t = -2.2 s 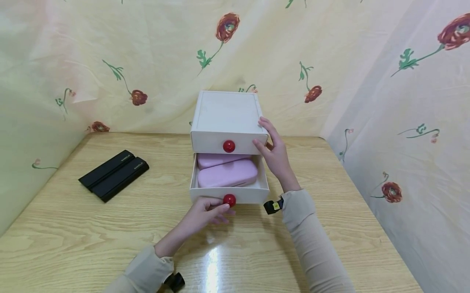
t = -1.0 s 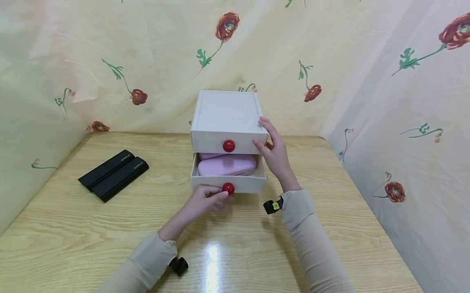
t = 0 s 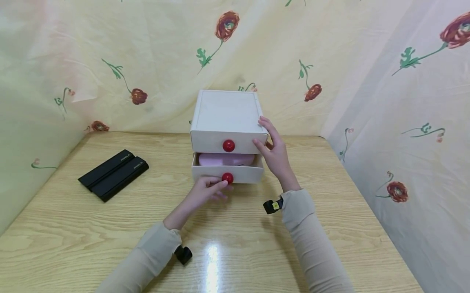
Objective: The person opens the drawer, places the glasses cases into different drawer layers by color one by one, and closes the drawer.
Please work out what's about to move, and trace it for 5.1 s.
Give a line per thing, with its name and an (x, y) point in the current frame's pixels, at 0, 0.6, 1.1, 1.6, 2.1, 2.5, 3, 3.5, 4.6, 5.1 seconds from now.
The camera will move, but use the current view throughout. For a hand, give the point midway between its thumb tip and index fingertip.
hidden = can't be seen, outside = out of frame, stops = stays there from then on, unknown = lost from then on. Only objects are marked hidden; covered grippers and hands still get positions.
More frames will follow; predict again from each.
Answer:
white drawer with red knob: (228, 174) (227, 169) (227, 164) stops
left hand: (237, 184) (235, 177) (235, 174) (235, 171) (235, 170) (235, 170) (234, 174) (230, 179) (233, 183) (236, 183)

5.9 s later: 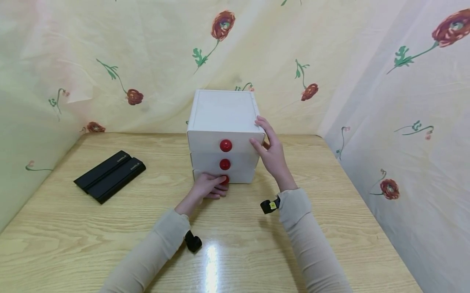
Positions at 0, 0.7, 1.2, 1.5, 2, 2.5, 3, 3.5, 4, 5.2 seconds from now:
white drawer with red knob: (224, 177) (224, 177) (224, 177) (223, 180) (224, 180) (223, 179) (223, 180) (223, 182) (223, 188) (223, 194)
left hand: (234, 180) (233, 180) (233, 181) (232, 184) (233, 184) (232, 185) (232, 185) (233, 188) (232, 197) (231, 207)

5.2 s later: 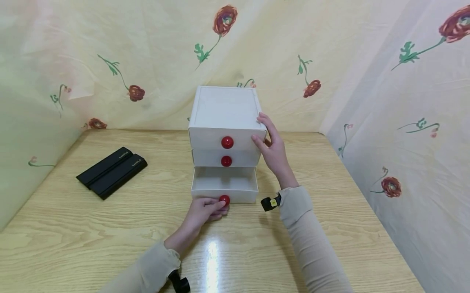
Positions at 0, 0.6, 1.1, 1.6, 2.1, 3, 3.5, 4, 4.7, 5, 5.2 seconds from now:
left hand: (233, 204) (232, 209) (233, 212) (233, 216) (233, 217) (213, 217) (192, 213) (183, 195) (166, 176) (155, 173) (152, 171)

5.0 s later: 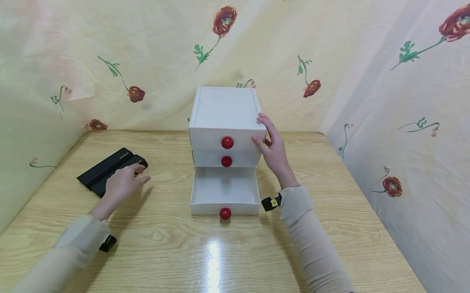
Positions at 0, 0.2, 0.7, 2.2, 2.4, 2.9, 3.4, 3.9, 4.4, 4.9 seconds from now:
black glasses case: (120, 175) (120, 175) (120, 175) (122, 179) (123, 179) (125, 182) (133, 182) (147, 180) (167, 184) (181, 186)
left hand: (155, 173) (152, 171) (146, 166) (138, 177) (138, 178) (139, 180) (145, 180) (158, 181) (176, 187) (189, 189)

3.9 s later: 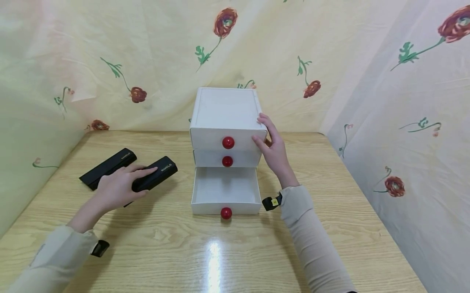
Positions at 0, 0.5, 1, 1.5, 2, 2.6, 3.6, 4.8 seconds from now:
black glasses case: (149, 180) (169, 183) (182, 186) (196, 185) (209, 185) (218, 183) (230, 182) (228, 184)
left hand: (160, 180) (178, 187) (191, 189) (205, 190) (218, 189) (226, 187) (240, 187) (229, 191)

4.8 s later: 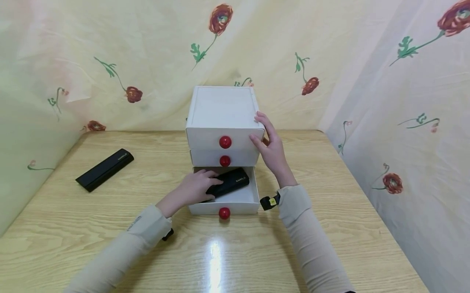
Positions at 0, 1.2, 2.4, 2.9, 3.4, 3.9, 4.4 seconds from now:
black glasses case: (225, 184) (224, 179) (223, 178) stops
left hand: (226, 191) (225, 184) (221, 188) (220, 187) (219, 183) (219, 184) (211, 179)

